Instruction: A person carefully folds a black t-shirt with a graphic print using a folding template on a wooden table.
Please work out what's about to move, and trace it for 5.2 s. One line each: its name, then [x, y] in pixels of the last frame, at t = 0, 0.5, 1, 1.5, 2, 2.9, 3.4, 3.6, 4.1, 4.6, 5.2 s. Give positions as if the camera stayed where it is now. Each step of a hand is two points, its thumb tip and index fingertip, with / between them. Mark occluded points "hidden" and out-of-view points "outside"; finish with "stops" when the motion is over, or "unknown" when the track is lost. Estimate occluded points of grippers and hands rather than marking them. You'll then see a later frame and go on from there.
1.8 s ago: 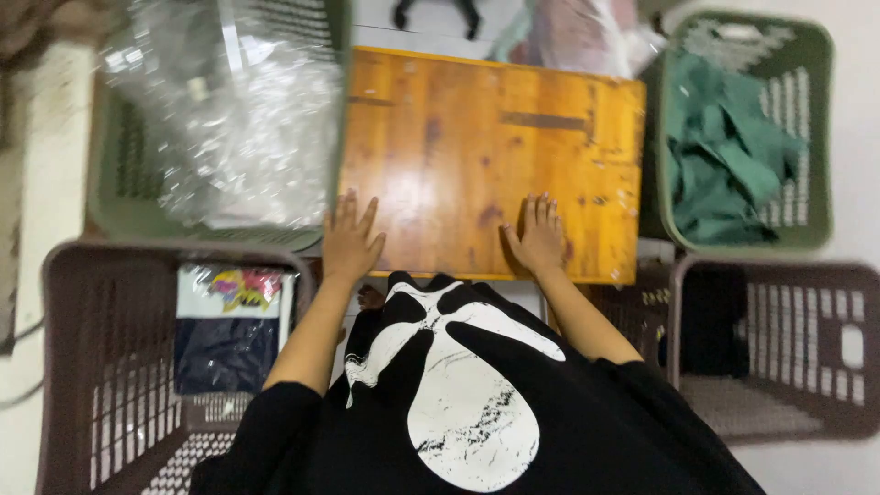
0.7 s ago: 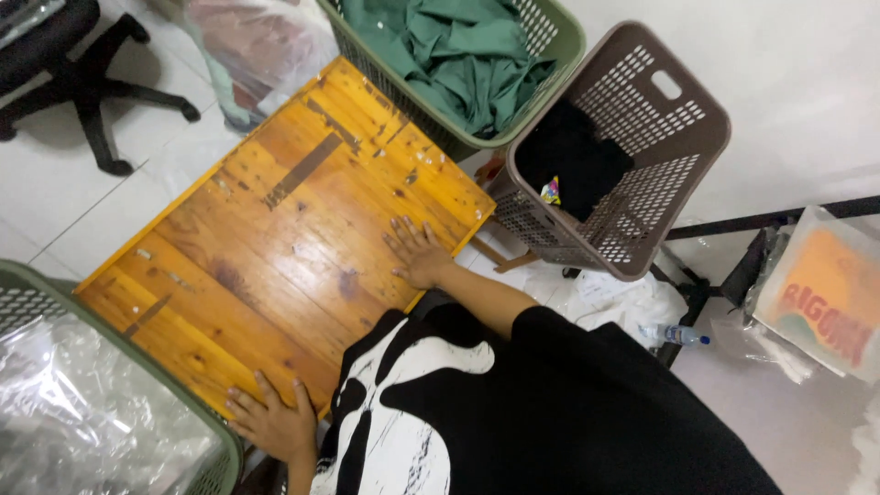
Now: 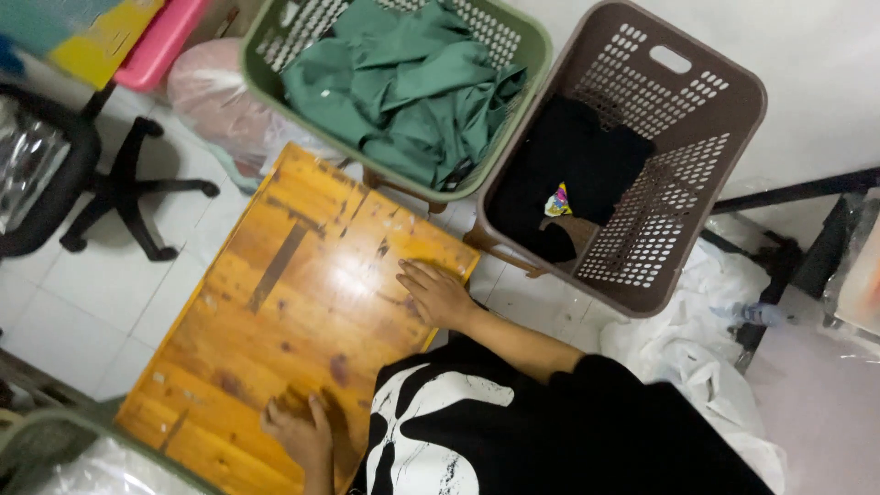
black t-shirt with graphic print: [567, 172] [567, 172] [580, 159] [591, 143] [586, 157] [290, 454] [173, 480] outside [252, 379] [231, 422] [265, 392]
left hand: [311, 396]/[269, 399] [555, 142]/[566, 111] [564, 195]/[564, 184] [578, 179]/[581, 141] [535, 174]/[543, 163] outside outside outside outside [325, 401]/[295, 389] [349, 416]/[332, 382]
right hand: [412, 297]/[399, 277] [599, 185]/[615, 153] [569, 195]/[590, 171] [629, 156]/[633, 156] [564, 240]/[543, 231] [399, 330]/[370, 304] [236, 199]/[212, 202] [214, 194]/[174, 187] [402, 326]/[389, 318] [335, 345]/[329, 361] [370, 195]/[373, 189]

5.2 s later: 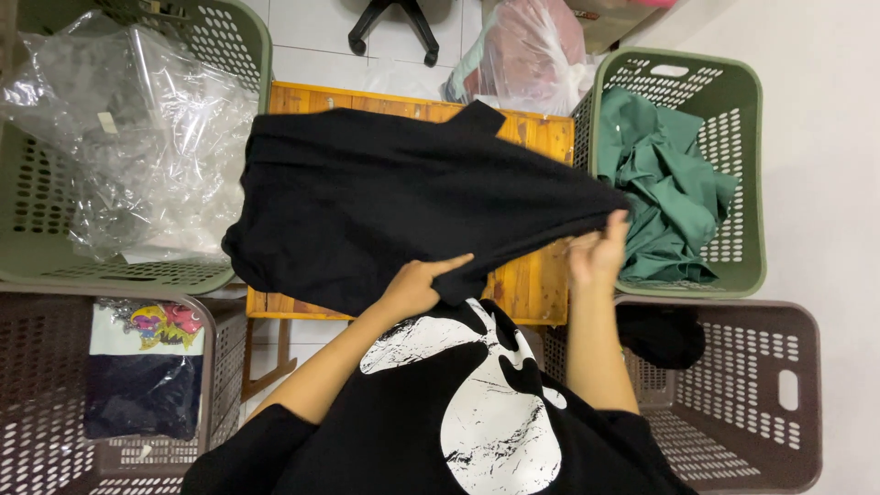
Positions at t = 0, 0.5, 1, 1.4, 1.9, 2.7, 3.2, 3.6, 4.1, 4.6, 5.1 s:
black t-shirt with graphic print: [399, 203] [445, 195] [415, 191] [372, 182] [375, 192] [406, 263] [403, 176] [413, 180] [390, 171] [399, 188] [411, 199]
left hand: [447, 290]/[469, 260] [410, 271]/[431, 245] [443, 317]/[474, 314] [412, 262]/[420, 265] [385, 259]/[395, 235] [313, 341]/[320, 325] [338, 226]/[309, 209] [342, 216]/[326, 214] [222, 177]/[189, 188] [219, 287]/[249, 276] [274, 242]/[252, 252]
right hand: [620, 209]/[615, 208] [662, 178]/[677, 185] [461, 146]/[455, 139] [419, 261]/[421, 249] [471, 265]/[460, 253] [629, 237]/[621, 231] [466, 225]/[481, 203] [441, 262]/[465, 270] [624, 202]/[603, 188] [543, 329]/[555, 324] [546, 269]/[550, 267]

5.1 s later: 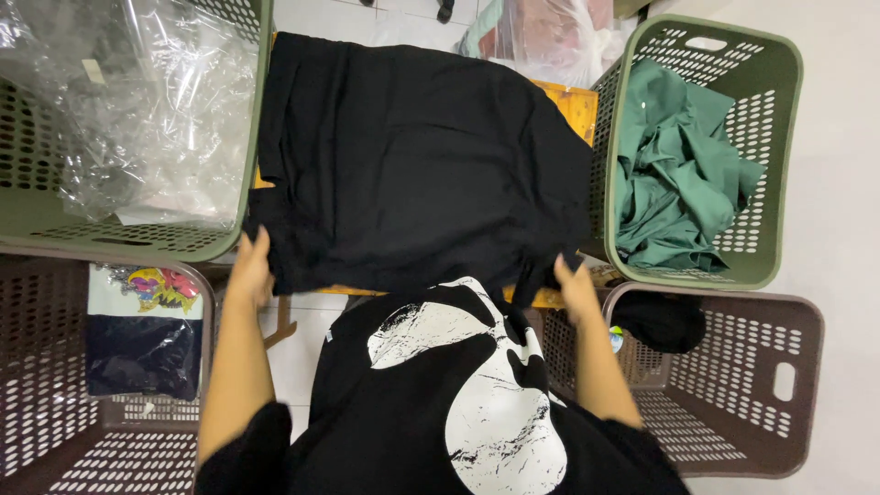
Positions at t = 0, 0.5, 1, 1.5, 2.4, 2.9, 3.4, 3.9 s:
black t-shirt with graphic print: [419, 168] [427, 136] [416, 177] [441, 98] [396, 186] [398, 193] [403, 201] [409, 217]
left hand: [272, 209]/[248, 218] [232, 182]/[207, 133] [251, 255]/[258, 248] [109, 97]/[151, 45] [147, 210]/[159, 241] [190, 252]/[169, 270] [196, 285]/[193, 275] [204, 324]/[191, 330]
right hand: [557, 249]/[560, 247] [685, 195]/[668, 186] [592, 297]/[587, 291] [828, 179]/[820, 126] [619, 290]/[617, 285] [618, 299]/[616, 304] [646, 313]/[645, 304] [643, 325]/[636, 316]

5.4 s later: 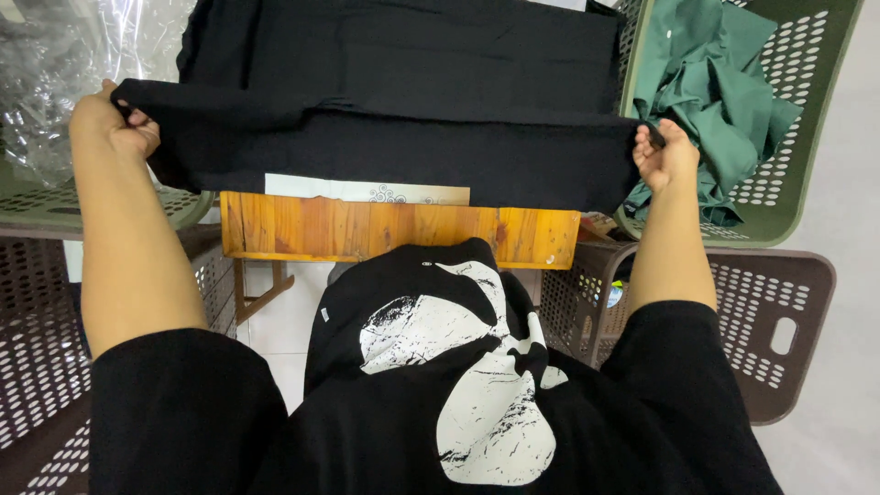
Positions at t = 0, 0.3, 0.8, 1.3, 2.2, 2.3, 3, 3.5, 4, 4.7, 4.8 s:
black t-shirt with graphic print: [392, 103] [392, 97] [392, 89] [382, 96] [352, 129] [352, 126] [351, 117] [366, 129] [395, 135] stops
left hand: [117, 96]/[110, 77] [114, 69]/[105, 76] [186, 145]/[163, 129] [170, 149]/[150, 149] [87, 169]/[75, 159] [75, 167]/[65, 161] [57, 164]/[61, 158] [83, 203]/[54, 181] [150, 179]/[92, 182] [267, 199]/[252, 173] [267, 200]/[252, 175]
right hand: [659, 129]/[663, 123] [666, 122]/[666, 117] [503, 206]/[517, 159] [555, 197]/[542, 162] [552, 235]/[554, 192] [559, 235]/[558, 192] [590, 209]/[590, 217] [636, 192]/[644, 190] [567, 190]/[601, 171] [497, 207]/[507, 179] [508, 206]/[527, 179]

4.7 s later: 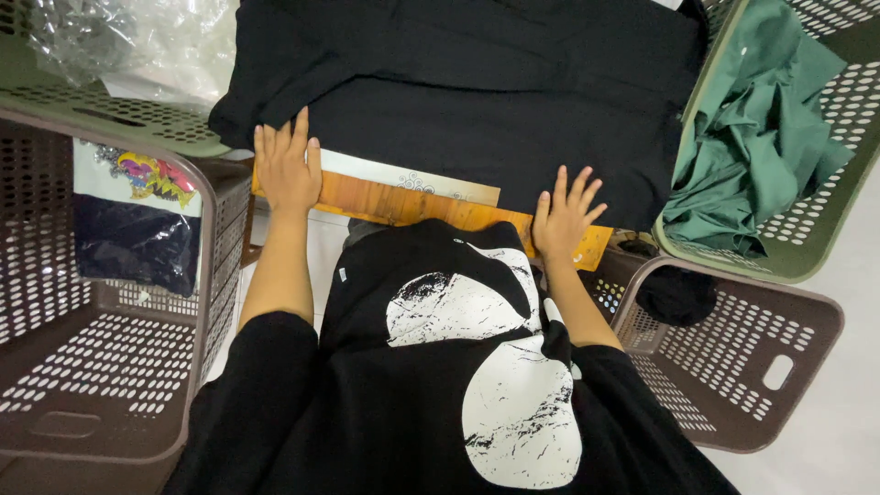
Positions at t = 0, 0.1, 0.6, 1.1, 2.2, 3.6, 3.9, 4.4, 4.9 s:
black t-shirt with graphic print: [461, 103] [461, 103] [442, 91] [471, 94] [500, 114] [469, 95] [467, 109] [471, 99] [488, 106]
left hand: [314, 140]/[304, 109] [313, 141]/[303, 111] [315, 141]/[304, 108] [334, 154]/[325, 117] [290, 168]/[305, 140] [262, 151]/[261, 152] [237, 165]/[236, 156] [252, 144]/[231, 151] [233, 118]/[217, 123]
right hand: [545, 194]/[561, 167] [556, 196]/[581, 172] [638, 203]/[606, 215] [694, 232]/[714, 235] [423, 178]/[415, 129] [461, 185]/[467, 147] [521, 214]/[531, 184] [706, 210]/[695, 247] [771, 213]/[786, 230]

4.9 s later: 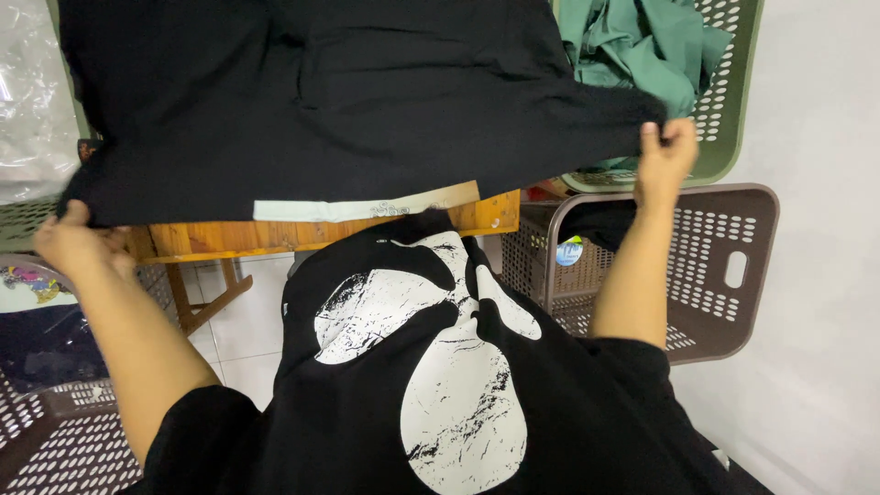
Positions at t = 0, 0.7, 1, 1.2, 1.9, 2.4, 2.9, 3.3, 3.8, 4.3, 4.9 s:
black t-shirt with graphic print: [337, 107] [308, 86] [308, 94] [303, 99] outside [289, 47] [286, 92] [300, 94] [300, 94] [296, 104] [312, 110]
left hand: [86, 202]/[69, 212] [1, 183]/[8, 164] [60, 221]/[26, 193] [40, 207]/[5, 197] outside [3, 176]/outside [5, 192]/outside [308, 187]/[304, 151] [318, 210]/[319, 185] [313, 214]/[317, 188] [302, 221]/[296, 186]
right hand: [648, 125]/[666, 137] [632, 181]/[667, 158] [597, 223]/[604, 227] [615, 205]/[638, 209] outside [582, 105]/[581, 108] [603, 170]/[614, 150] [381, 174]/[377, 132] [434, 125]/[433, 101] [394, 57]/[392, 51] [405, 180]/[409, 139]

